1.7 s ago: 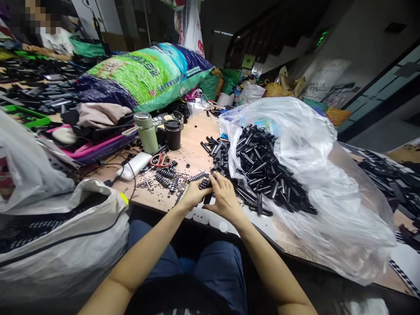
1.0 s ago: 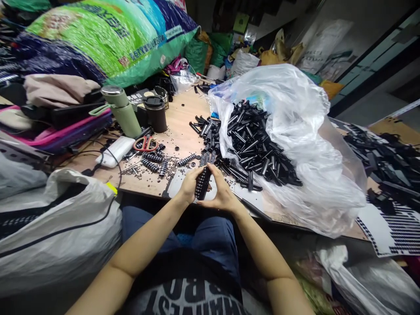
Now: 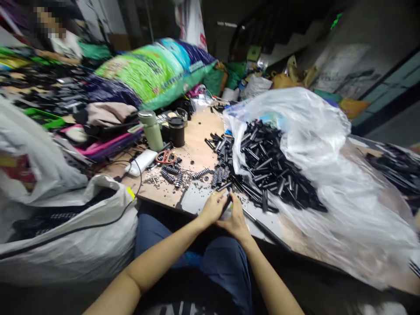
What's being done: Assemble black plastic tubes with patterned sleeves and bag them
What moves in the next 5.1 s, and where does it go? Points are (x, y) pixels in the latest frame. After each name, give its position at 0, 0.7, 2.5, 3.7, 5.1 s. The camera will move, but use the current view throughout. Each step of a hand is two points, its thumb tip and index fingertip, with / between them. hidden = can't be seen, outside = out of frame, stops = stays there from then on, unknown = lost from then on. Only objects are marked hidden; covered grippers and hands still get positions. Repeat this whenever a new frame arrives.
small hammer with yellow-green head: (264, 228) (251, 212) hidden hidden hidden
black plastic tube: hidden hidden hidden (225, 179) (219, 189)
left hand: (227, 197)/(229, 192) (215, 204)/(224, 198) (134, 178)/(134, 174) (216, 177)/(213, 178) (222, 192)/(222, 187)
right hand: (217, 216)/(229, 191) (258, 219)/(259, 226) unknown

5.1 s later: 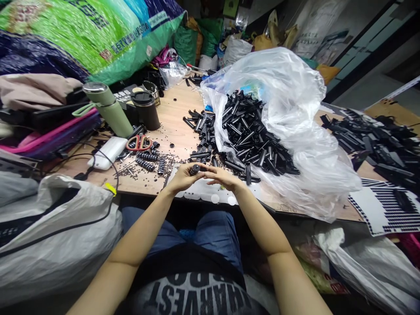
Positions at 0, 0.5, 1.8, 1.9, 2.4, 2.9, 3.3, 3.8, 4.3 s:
small hammer with yellow-green head: hidden hidden (251, 201) (251, 201) (251, 201) (251, 201) (237, 193) (229, 196) (197, 202)
black plastic tube: (204, 171) (205, 177) (216, 169) (215, 170) (207, 187) (210, 187) stops
black patterned sleeve: (195, 170) (198, 177) (210, 185) (204, 174) (204, 187) (208, 187) (208, 187) (209, 184) hidden
left hand: (207, 173)/(206, 169) (208, 181)/(210, 173) (212, 185)/(213, 178) (209, 177)/(211, 170) (210, 165)/(212, 174) (212, 178)/(214, 177) (202, 189)/(211, 184) (203, 190)/(212, 184) (215, 199)/(215, 184)
right hand: (203, 173)/(199, 170) (205, 176)/(203, 171) (222, 170)/(206, 178) (217, 181)/(214, 170) (201, 207)/(209, 167) (204, 201)/(211, 173) (234, 194)/(240, 188) (233, 199)/(233, 210) (210, 202)/(212, 210)

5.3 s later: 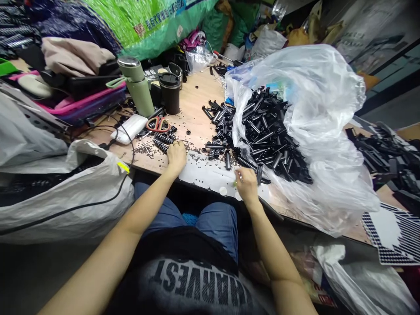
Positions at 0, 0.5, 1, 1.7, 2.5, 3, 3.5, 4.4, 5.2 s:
small hammer with yellow-green head: (253, 196) (261, 199) stops
black plastic tube: (215, 146) (207, 140) (204, 140) stops
black patterned sleeve: hidden (181, 143) (189, 155) (197, 156) (188, 153) (191, 152) (189, 152) (182, 146) (182, 146)
left hand: (180, 148)/(182, 146) (186, 144)/(189, 147) (193, 149)/(195, 149) (200, 158)/(201, 153) (194, 151)/(196, 151) (196, 152)/(196, 144) (194, 153)/(193, 144) (185, 149)/(186, 141) (188, 144)/(187, 141)
right hand: (235, 172)/(232, 172) (206, 149)/(203, 152) (200, 151)/(201, 147) (200, 155)/(201, 151) (209, 143)/(205, 140) (197, 144)/(194, 148) (192, 148)/(189, 147) (187, 145)/(184, 140) (205, 144)/(205, 142)

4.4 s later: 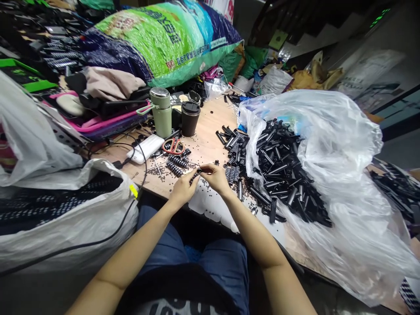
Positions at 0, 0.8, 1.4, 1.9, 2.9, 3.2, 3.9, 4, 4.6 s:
small hammer with yellow-green head: (278, 246) (278, 246) (278, 246) (278, 246) (278, 246) (278, 246) (268, 235) (274, 236) (270, 231)
black plastic tube: (217, 164) (216, 171) (209, 170) (221, 203) (235, 217) (239, 213) (234, 213) (223, 212) (223, 202)
black patterned sleeve: (196, 174) (195, 173) (197, 179) (215, 190) (232, 216) (237, 212) (232, 213) (221, 212) (221, 201)
left hand: (198, 177)/(199, 168) (202, 173)/(200, 168) (206, 178)/(202, 176) (228, 193)/(219, 191) (241, 203)/(241, 200) (234, 217)/(238, 207) (233, 224)/(237, 211) (238, 231)/(238, 211) (242, 229)/(241, 205)
right hand: (200, 173)/(198, 168) (217, 173)/(217, 170) (215, 175)/(211, 172) (216, 214)/(221, 181) (226, 230)/(245, 202) (236, 224)/(249, 208) (266, 241)/(259, 247) (272, 242)/(262, 245) (257, 226)/(249, 225)

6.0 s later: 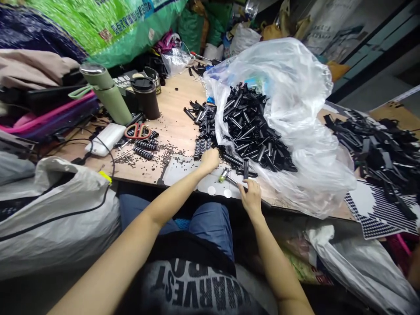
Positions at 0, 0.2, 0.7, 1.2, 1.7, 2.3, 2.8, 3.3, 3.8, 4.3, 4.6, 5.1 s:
small hammer with yellow-green head: (235, 183) (249, 187) (249, 187) (249, 187) (249, 187) (249, 187) (249, 187) (248, 180) (235, 191) (208, 196) (225, 184) (227, 184)
black plastic tube: (216, 156) (217, 166) (220, 188) (225, 183) (212, 179) (204, 178) (211, 182) (214, 178) (214, 178) (214, 183) (205, 169) hidden
black patterned sleeve: (198, 150) (198, 150) (197, 148) (185, 155) (189, 164) (201, 178) (209, 181) (212, 178) (211, 178) hidden hidden hidden
left hand: (217, 157)/(217, 159) (217, 167)/(218, 167) (200, 157)/(196, 152) (193, 156)/(190, 152) (191, 148)/(194, 145) (209, 160)/(209, 165) (213, 165)/(215, 170) (206, 181)/(216, 177) (207, 182)/(215, 177) (219, 197)/(218, 178) (198, 172)/(205, 163) (142, 151)/(136, 145)
right hand: (239, 182)/(240, 182) (234, 169)/(223, 173) (215, 196)/(219, 179) (217, 192)/(229, 171) (203, 195)/(218, 162) (197, 195)/(207, 158) (205, 194)/(217, 167) (243, 183)/(247, 177) (240, 199)/(239, 206) (219, 203)/(220, 209) (239, 191)/(238, 197) (238, 185)/(244, 187)

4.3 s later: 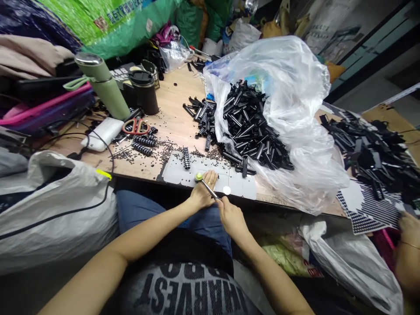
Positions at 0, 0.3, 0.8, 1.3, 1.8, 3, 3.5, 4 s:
small hammer with yellow-green head: (211, 191) (226, 180) (227, 179) (241, 180) stops
black plastic tube: (213, 179) (205, 165) hidden hidden hidden hidden hidden hidden
black patterned sleeve: (186, 157) (186, 157) (186, 157) (187, 150) (195, 152) (195, 167) (196, 170) (198, 174)
black plastic tube: hidden hidden hidden hidden (230, 151) (199, 168) (199, 170) (201, 174)
left hand: (218, 193)/(217, 174) (198, 167)/(205, 159) (141, 146)/(135, 139) (190, 153)/(189, 145) (206, 153)/(202, 152) (201, 150)/(204, 153) (203, 152)/(203, 159) (205, 156)/(206, 164)
right hand: (218, 199)/(219, 205) (238, 187)/(237, 193) (237, 181)/(242, 183) (222, 165)/(222, 163) (228, 152)/(226, 152) (193, 187)/(204, 148) (193, 187)/(202, 151) (196, 187)/(203, 157)

